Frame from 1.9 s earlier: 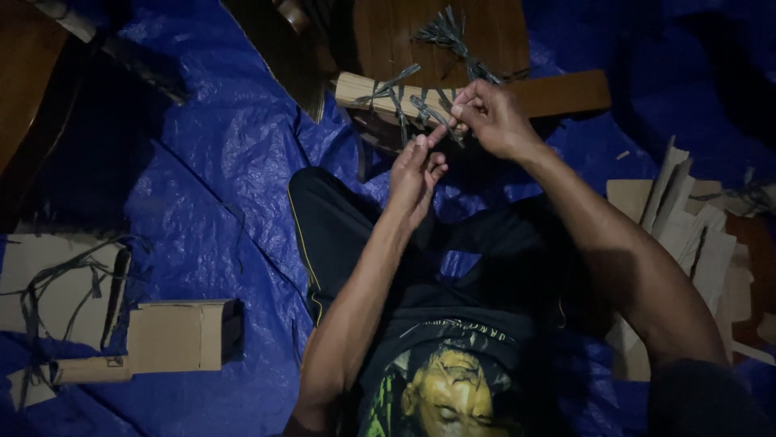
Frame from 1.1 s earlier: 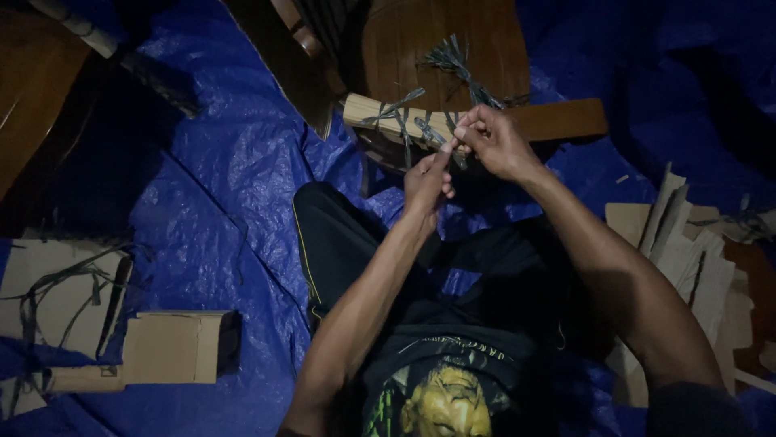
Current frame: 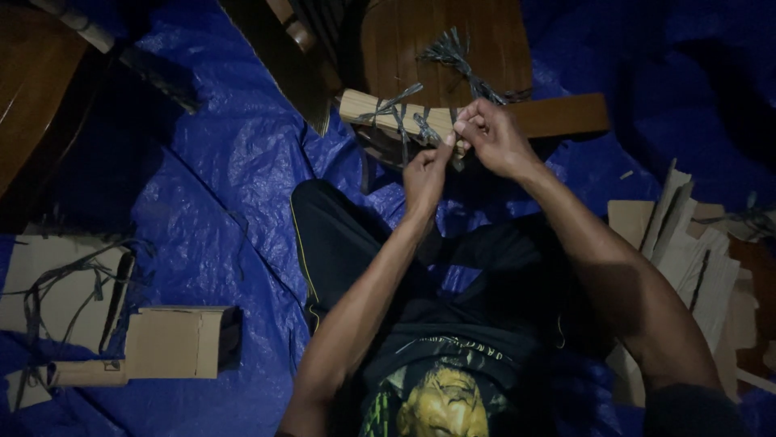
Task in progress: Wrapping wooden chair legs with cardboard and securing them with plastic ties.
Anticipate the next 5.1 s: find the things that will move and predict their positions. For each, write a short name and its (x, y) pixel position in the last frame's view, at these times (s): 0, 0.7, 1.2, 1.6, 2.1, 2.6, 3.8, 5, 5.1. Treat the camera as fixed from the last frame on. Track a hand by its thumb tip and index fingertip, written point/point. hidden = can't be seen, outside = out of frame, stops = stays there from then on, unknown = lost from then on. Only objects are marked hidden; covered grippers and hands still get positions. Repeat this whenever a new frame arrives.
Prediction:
left hand: (451, 142)/(452, 157) (431, 155)/(435, 164) (433, 156)/(438, 167) (427, 154)/(433, 162) (402, 156)/(406, 171) (442, 155)/(436, 142) (447, 149)/(440, 146) stops
right hand: (458, 125)/(459, 124) (458, 125)/(459, 125) (456, 124)/(458, 124) (448, 144)/(449, 140) (449, 145)/(453, 141) (449, 140)/(458, 139) (452, 131)/(461, 127) (453, 157)/(458, 145) (454, 157)/(458, 150)

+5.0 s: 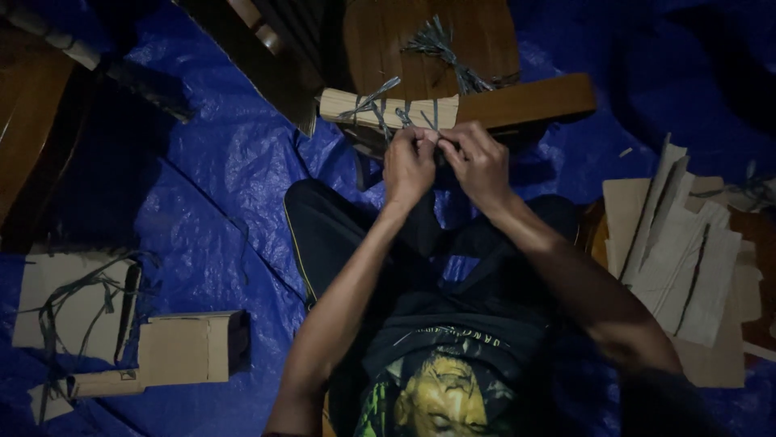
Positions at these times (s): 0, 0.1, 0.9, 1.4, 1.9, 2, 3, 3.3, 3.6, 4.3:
knotted grey plastic tie: (420, 124) (419, 124) (430, 145) stops
long pale cardboard strip: (709, 285) (709, 285) (709, 285) (709, 285) (709, 285) (709, 285) (709, 285) (709, 285) (735, 293) outside
left hand: (432, 133)/(429, 135) (431, 133)/(428, 135) (403, 135)/(389, 114) (345, 219)/(336, 203) (343, 221)/(332, 207) (338, 223)/(328, 210) (333, 213)/(328, 207) (332, 207)/(318, 201) (335, 207)/(322, 199) (336, 208)/(332, 201)
right hand: (441, 144)/(444, 132) (442, 144)/(445, 137) (472, 177)/(484, 166) (578, 260)/(582, 254) (566, 275)/(573, 266) (550, 251)/(557, 243) (609, 234)/(613, 225) (641, 330)/(661, 330) (661, 327)/(684, 328) (724, 315)/(717, 309)

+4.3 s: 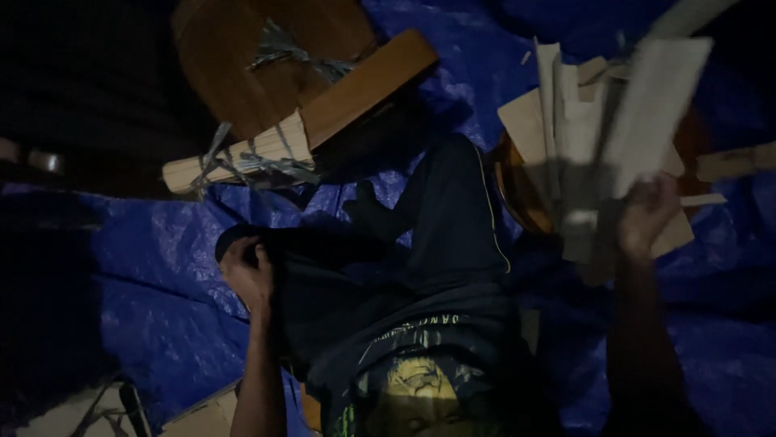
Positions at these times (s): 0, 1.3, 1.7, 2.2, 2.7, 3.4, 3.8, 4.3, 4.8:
long pale cardboard strip: (652, 117) (375, 82) (371, 88) (371, 81) (360, 89) (355, 88) (356, 85) (348, 88) (351, 95)
left hand: (261, 244)/(255, 240) (299, 244)/(301, 236) (280, 139)/(276, 120) (316, 139)/(303, 102) (316, 132)/(305, 92) (332, 142)/(306, 98) (365, 126)/(333, 77) (352, 120)/(327, 73) (354, 129)/(329, 83)
right hand: (659, 178)/(654, 174) (368, 117)/(371, 119) (359, 115)/(368, 122) (355, 117)/(364, 121) (345, 117)/(352, 124) (405, 77)/(404, 90) (398, 82)/(399, 95) (402, 88)/(414, 87) (381, 119)/(368, 48)

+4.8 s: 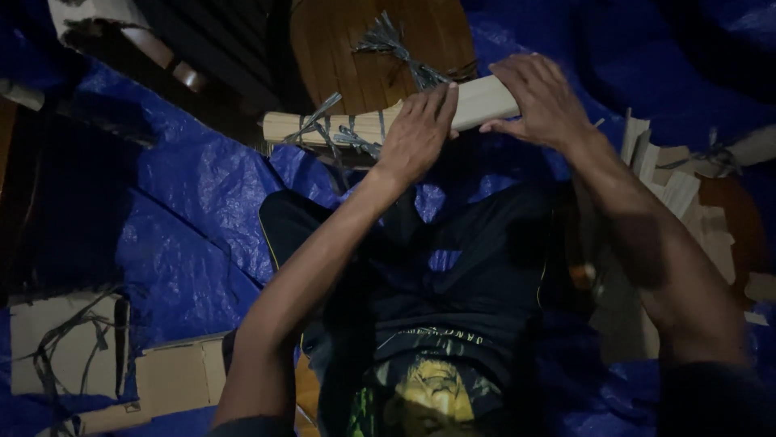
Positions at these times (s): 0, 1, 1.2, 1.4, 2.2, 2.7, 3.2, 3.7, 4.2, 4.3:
long pale cardboard strip: (480, 102) (487, 109) (486, 112) (492, 120) (478, 126) (490, 141) (510, 111) (516, 106) stops
bundle of grey plastic ties: (404, 53) (404, 53) (404, 53) (404, 53) (393, 75) (386, 58) (463, 17) (471, 19) (464, 33) (462, 32)
left hand: (457, 133)/(455, 84) (477, 142)/(464, 85) (482, 146)/(466, 90) (492, 145)/(463, 103) (481, 156)/(456, 117) (509, 161)/(486, 136) (518, 136)/(486, 106) (443, 65)/(435, 56) outside outside
right hand: (484, 133)/(497, 66) (505, 142)/(500, 82) (511, 140)/(498, 83) (507, 154)/(495, 96) (407, 84)/(427, 77) (403, 77)/(402, 60) (484, 51)/(483, 31) (479, 49)/(476, 27) (482, 54)/(476, 30) (481, 55)/(474, 32)

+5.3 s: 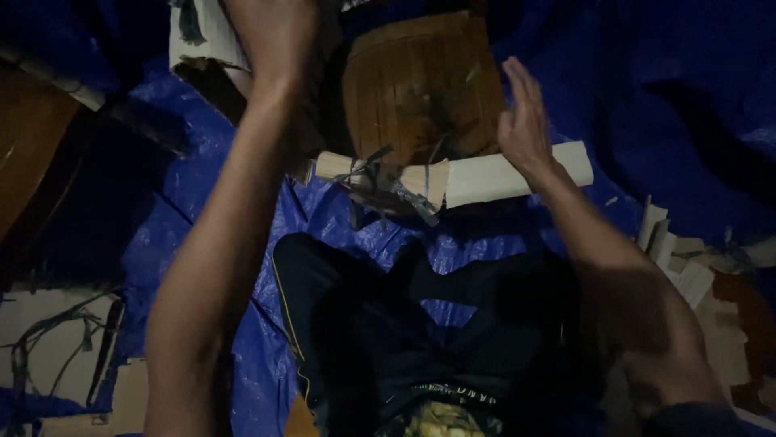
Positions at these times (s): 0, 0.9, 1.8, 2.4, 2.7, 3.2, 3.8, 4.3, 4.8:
long pale cardboard strip: (515, 174) (512, 161) (511, 160) (508, 161) (506, 161) (506, 163) (515, 162) (509, 166) (509, 166)
single grey plastic tie: hidden (588, 238) (481, 193) (465, 227) (482, 129) (503, 129) (517, 140) (518, 138) (518, 132)
right hand: (502, 107)/(506, 68) (570, 253)/(560, 246) (491, 182)/(491, 182) (508, 175)/(479, 171) (502, 173)/(478, 172) (505, 180)/(486, 180) (522, 196)/(518, 185) (519, 144)/(517, 150) (508, 139)/(503, 144)

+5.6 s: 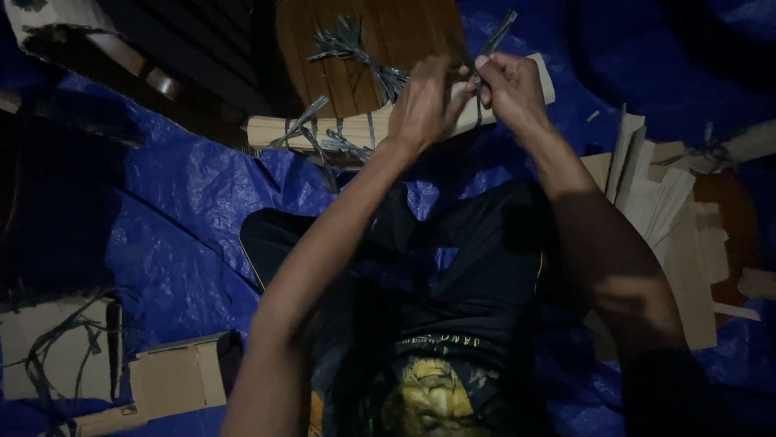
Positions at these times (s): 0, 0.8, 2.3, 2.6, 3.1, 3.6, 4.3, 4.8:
long pale cardboard strip: (473, 107) (474, 105) (488, 103) stops
single grey plastic tie: (478, 75) (476, 74) (484, 107) (482, 104) (481, 99) (476, 103) (483, 96) (482, 104)
left hand: (463, 90)/(454, 68) (463, 136)/(455, 83) unknown
right hand: (478, 58)/(468, 78) (478, 57)/(469, 75) (501, 134)/(500, 134) (499, 141)/(497, 145) (498, 144)/(488, 153) (496, 148)/(486, 159) stops

